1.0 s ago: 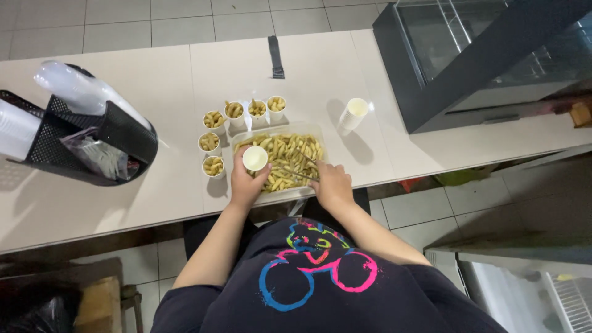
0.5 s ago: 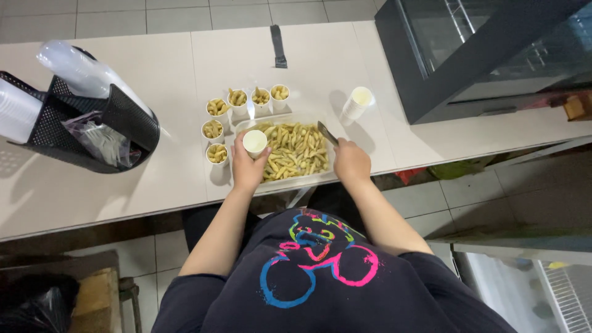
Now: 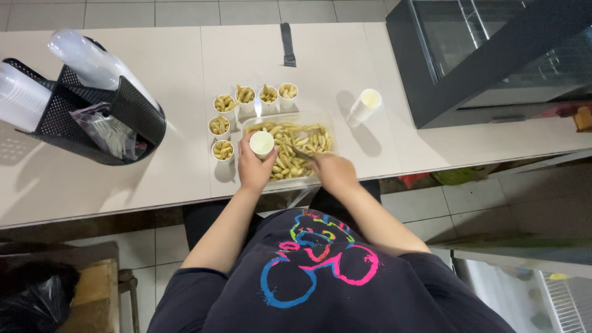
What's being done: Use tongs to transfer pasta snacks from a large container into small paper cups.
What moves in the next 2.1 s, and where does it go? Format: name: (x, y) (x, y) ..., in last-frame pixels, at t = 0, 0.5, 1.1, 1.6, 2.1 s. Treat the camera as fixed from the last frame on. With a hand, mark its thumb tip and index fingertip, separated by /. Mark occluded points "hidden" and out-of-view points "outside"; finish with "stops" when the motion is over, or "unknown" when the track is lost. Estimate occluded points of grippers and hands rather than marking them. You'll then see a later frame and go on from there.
metal tongs: (304, 155) (333, 149) (332, 169) (314, 161) (297, 155)
right hand: (311, 164)/(314, 160) (353, 151)/(352, 152) (338, 165)/(342, 166) (292, 166)/(298, 171) (306, 149)/(307, 159)

